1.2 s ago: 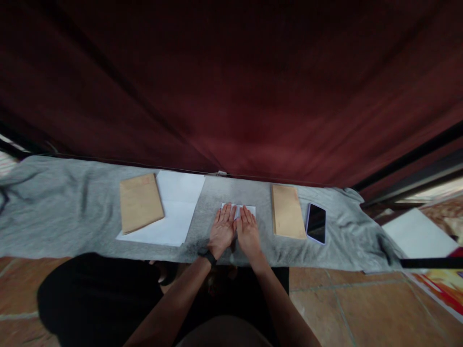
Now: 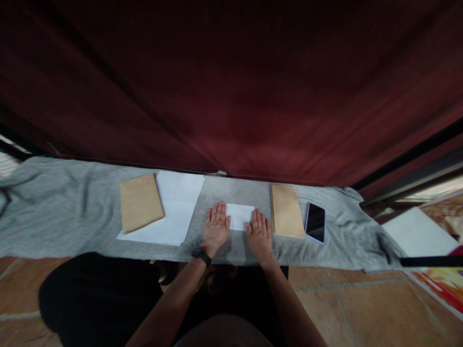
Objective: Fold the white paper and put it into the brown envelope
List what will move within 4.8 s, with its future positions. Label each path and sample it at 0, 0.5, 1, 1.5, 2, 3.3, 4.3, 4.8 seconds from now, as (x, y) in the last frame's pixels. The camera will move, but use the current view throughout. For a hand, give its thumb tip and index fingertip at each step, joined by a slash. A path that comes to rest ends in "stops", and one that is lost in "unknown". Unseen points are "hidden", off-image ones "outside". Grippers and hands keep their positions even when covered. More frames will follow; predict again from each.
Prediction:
left hand: (228, 219)/(225, 206) (242, 227)/(241, 213) (232, 227)/(229, 212) (232, 227)/(229, 212) (237, 224)/(235, 210) (230, 222)/(229, 208) (231, 225)/(229, 210) (231, 217)/(235, 205)
right hand: (249, 225)/(254, 212) (249, 225)/(254, 213) (245, 226)/(247, 212) (240, 231)/(246, 217) (245, 232)/(250, 218) (245, 220)/(250, 208) (252, 217)/(249, 222) (250, 209)/(243, 210)

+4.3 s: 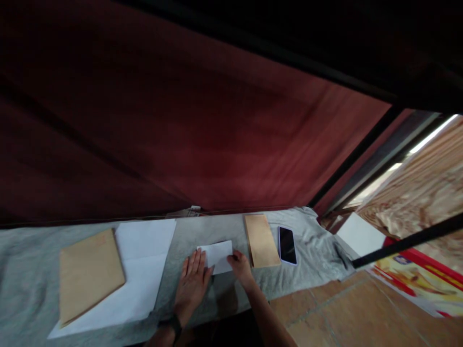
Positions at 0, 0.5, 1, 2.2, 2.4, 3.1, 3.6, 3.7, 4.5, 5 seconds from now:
left hand: (209, 271)/(206, 254) (208, 263)/(212, 247) (208, 261)/(209, 259) (207, 271)/(208, 255) (215, 270)/(212, 254) stops
right hand: (230, 257)/(228, 263) (227, 250)/(220, 252) (226, 261)/(227, 254) (231, 262)/(231, 249) (231, 261)/(231, 249) (223, 268)/(217, 255) (229, 266)/(223, 254) (226, 264)/(221, 252) (228, 263)/(226, 250) (222, 265)/(220, 252)

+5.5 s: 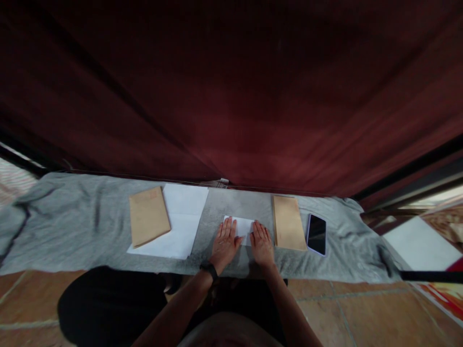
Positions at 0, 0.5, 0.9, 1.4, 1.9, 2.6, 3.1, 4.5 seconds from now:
left hand: (239, 237)/(235, 222) (233, 237)/(233, 221) (231, 235)/(229, 220) (251, 243)/(249, 228) (235, 240)/(235, 224) (235, 240)/(235, 225) (235, 239)/(232, 224) (236, 235)/(238, 221)
right hand: (253, 236)/(253, 224) (239, 235)/(240, 223) (250, 238)/(253, 225) (253, 240)/(254, 226) (251, 239)/(254, 225) (240, 248)/(245, 232) (251, 249)/(256, 233) (242, 236)/(244, 224)

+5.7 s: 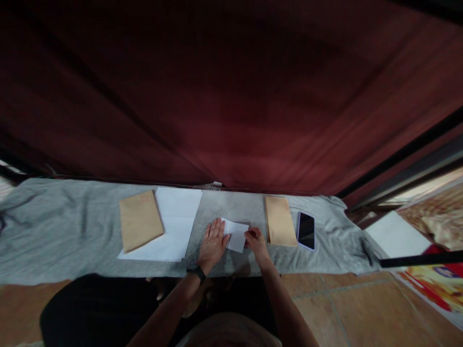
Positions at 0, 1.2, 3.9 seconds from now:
brown envelope: (141, 220) (141, 220) (204, 240)
left hand: (228, 237)/(224, 223) (222, 234)/(217, 225) (219, 266)/(219, 268)
right hand: (246, 232)/(246, 231) (230, 242)/(229, 228) (227, 244)/(223, 243)

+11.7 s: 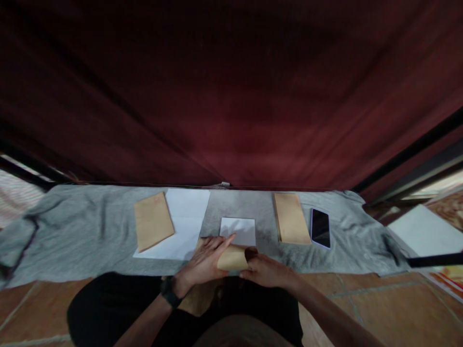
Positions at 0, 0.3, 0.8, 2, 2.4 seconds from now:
folded white paper: (238, 231) (238, 231) (238, 231) (254, 226) (246, 241)
brown envelope: (221, 256) (221, 256) (205, 244) (198, 249) (197, 250)
left hand: (227, 272)/(235, 235) (227, 271)/(236, 235) (210, 252)/(210, 225) (206, 254)/(204, 230) (209, 257)/(206, 230)
right hand: (243, 277)/(239, 271) (244, 273)/(241, 271) (257, 232)/(258, 227) (267, 231)/(265, 231) (263, 239)/(258, 238)

